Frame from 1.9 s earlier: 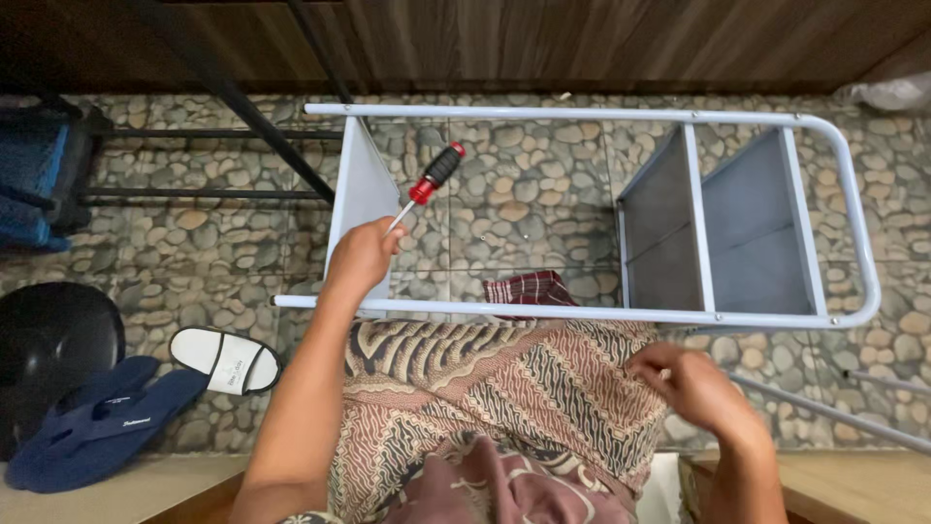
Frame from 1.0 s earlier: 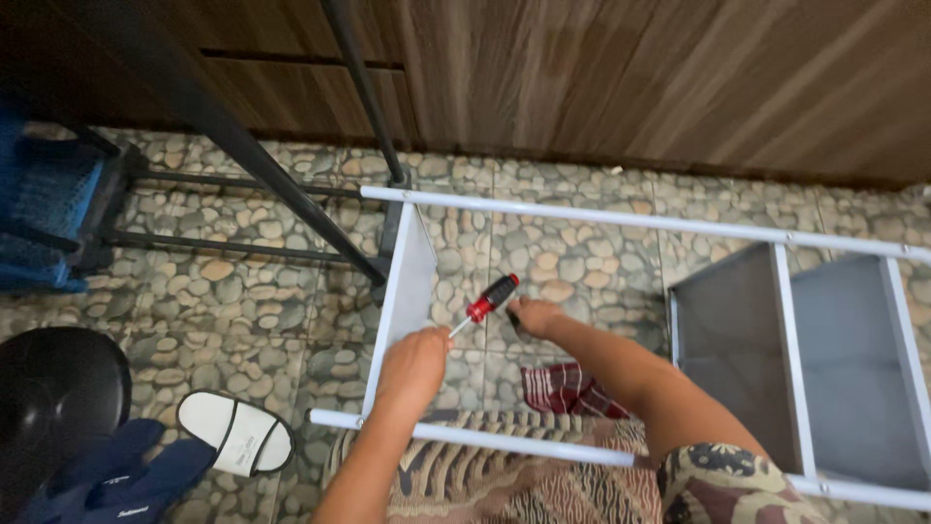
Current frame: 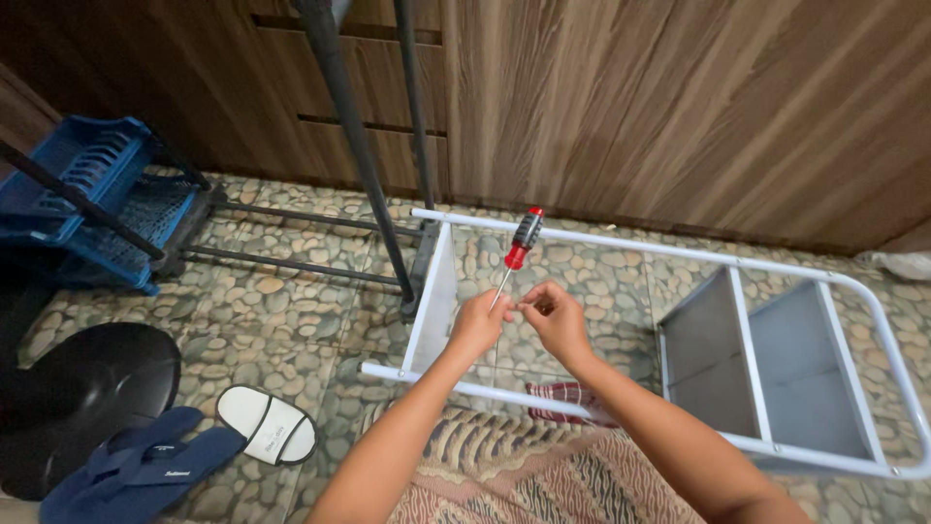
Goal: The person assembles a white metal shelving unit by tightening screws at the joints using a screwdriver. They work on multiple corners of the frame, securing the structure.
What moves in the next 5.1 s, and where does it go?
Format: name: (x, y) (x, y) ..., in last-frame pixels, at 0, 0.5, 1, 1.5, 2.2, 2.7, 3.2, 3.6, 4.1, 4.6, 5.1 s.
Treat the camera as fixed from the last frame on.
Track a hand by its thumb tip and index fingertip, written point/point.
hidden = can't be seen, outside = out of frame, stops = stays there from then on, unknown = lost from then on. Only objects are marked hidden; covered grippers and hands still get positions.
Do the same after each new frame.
red and black screwdriver: (516, 253) (580, 271) (688, 297) (846, 298) (833, 308) (825, 307) (845, 286) (823, 238) (823, 234) (814, 228) (815, 222)
small metal nut: (518, 306) (568, 331) hidden hidden hidden hidden hidden hidden hidden hidden hidden
left hand: (506, 298)/(509, 306) (561, 320)/(563, 325) (638, 338)/(635, 337) (668, 290)/(668, 290) (697, 276)/(694, 276) (697, 273)/(693, 278) (697, 266)/(691, 272) (700, 264)/(698, 272) stops
right hand: (522, 304)/(529, 300) (572, 331)/(580, 316) (691, 294)/(699, 282) (846, 297)/(893, 298) (833, 306)/(879, 308) (826, 306)/(869, 308) (844, 285)/(891, 288) (810, 240)/(862, 229) (810, 236)/(862, 223) (791, 225)/(866, 194) (792, 218)/(870, 186)

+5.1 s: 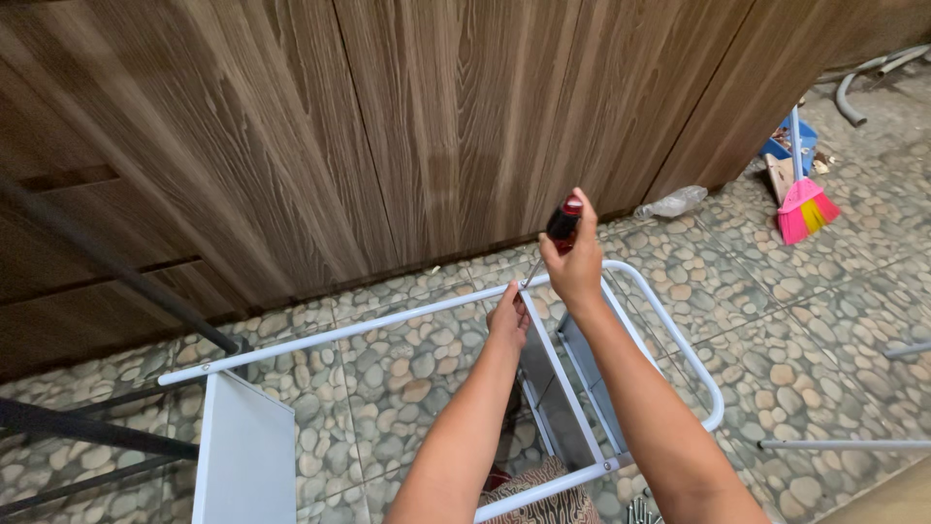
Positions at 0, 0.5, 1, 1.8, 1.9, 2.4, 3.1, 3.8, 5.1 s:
red and black screwdriver: (560, 233) (566, 234) (568, 229) (564, 231) (560, 229) (538, 229) (532, 219) (532, 225) (555, 228)
left hand: (514, 283)/(519, 290) (512, 281)/(516, 292) (510, 281)/(514, 293) (512, 282)/(514, 292) (512, 282)/(514, 293) (510, 281)/(514, 291) (511, 280)/(515, 290) (513, 282)/(514, 294) (520, 291)/(499, 306)
right hand: (544, 234)/(582, 189) (547, 234)/(588, 193) (548, 228)/(593, 188) (546, 232)/(591, 189) (539, 234)/(599, 187) (544, 208)/(554, 179) (525, 184)/(527, 162) (518, 193)/(534, 176) (556, 202)/(566, 163)

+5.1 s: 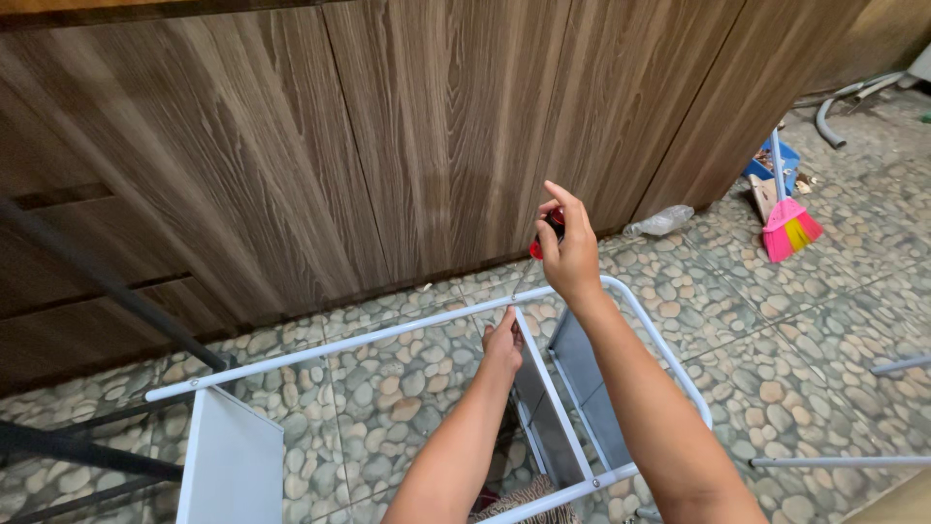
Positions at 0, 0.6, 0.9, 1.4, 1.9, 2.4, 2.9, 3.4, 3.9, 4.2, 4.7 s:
red and black screwdriver: (540, 247) (575, 245) (577, 309) hidden hidden hidden hidden hidden (555, 265) (552, 269) (580, 305)
left hand: (511, 310)/(490, 325) (507, 305)/(508, 309) (511, 308)/(486, 325) (511, 308)/(480, 325) (508, 307)/(502, 319) (506, 307)/(505, 316) (508, 311)/(482, 327) (509, 308)/(505, 318) stops
right hand: (541, 222)/(549, 185) (565, 234)/(561, 219) (564, 259)/(562, 246) (522, 344)/(521, 319) (510, 303)/(515, 294) (512, 304)/(510, 296) (510, 303)/(511, 297) (512, 303)/(509, 296) (574, 221)/(574, 217) (570, 228)/(569, 225) (617, 267)/(618, 262)

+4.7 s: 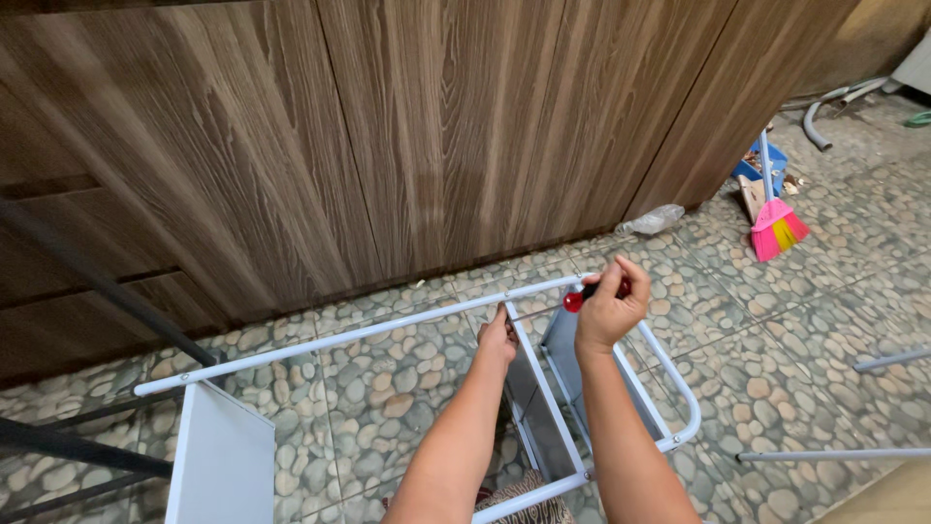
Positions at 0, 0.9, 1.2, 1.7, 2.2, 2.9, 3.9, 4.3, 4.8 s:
red and black screwdriver: (576, 300) (589, 312) (587, 311) (587, 307) (551, 266) (545, 262) hidden hidden (553, 275)
right hand: (614, 263)/(615, 257) (628, 280)/(629, 275) (626, 280)/(627, 276) (625, 274)/(627, 270) (567, 231)/(566, 228) (559, 221)/(559, 218) (505, 296)/(510, 291) (506, 296)/(509, 293) (554, 226)/(555, 219)

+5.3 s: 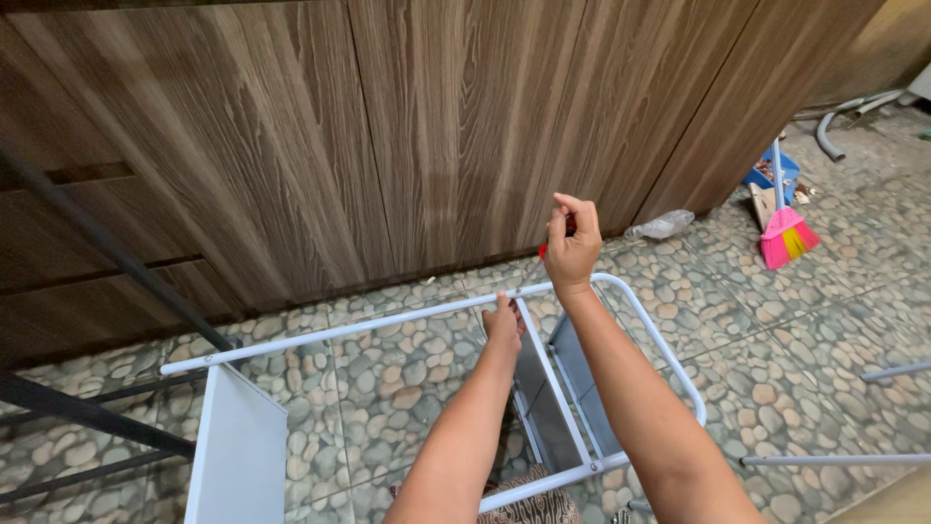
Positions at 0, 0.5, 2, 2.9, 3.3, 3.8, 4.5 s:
red and black screwdriver: (545, 249) (554, 249) (556, 249) (536, 228) stops
right hand: (557, 208)/(558, 197) (568, 210)/(570, 199) (573, 212)/(579, 199) (537, 202)/(535, 173) (540, 200)/(540, 171) (525, 207)/(524, 180) (530, 217)/(536, 188)

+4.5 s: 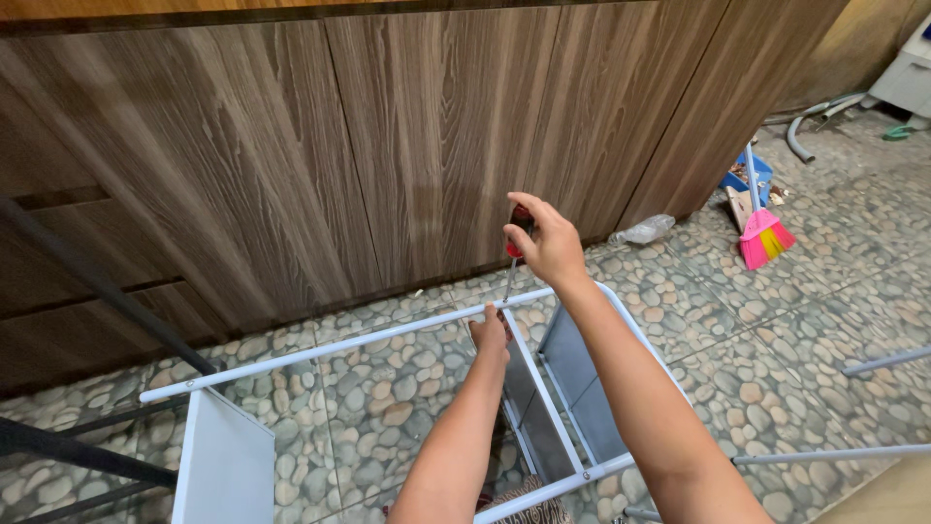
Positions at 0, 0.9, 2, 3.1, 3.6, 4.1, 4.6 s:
left hand: (491, 304)/(476, 313) (491, 304)/(479, 317) (493, 304)/(476, 319) (491, 300)/(499, 308) stops

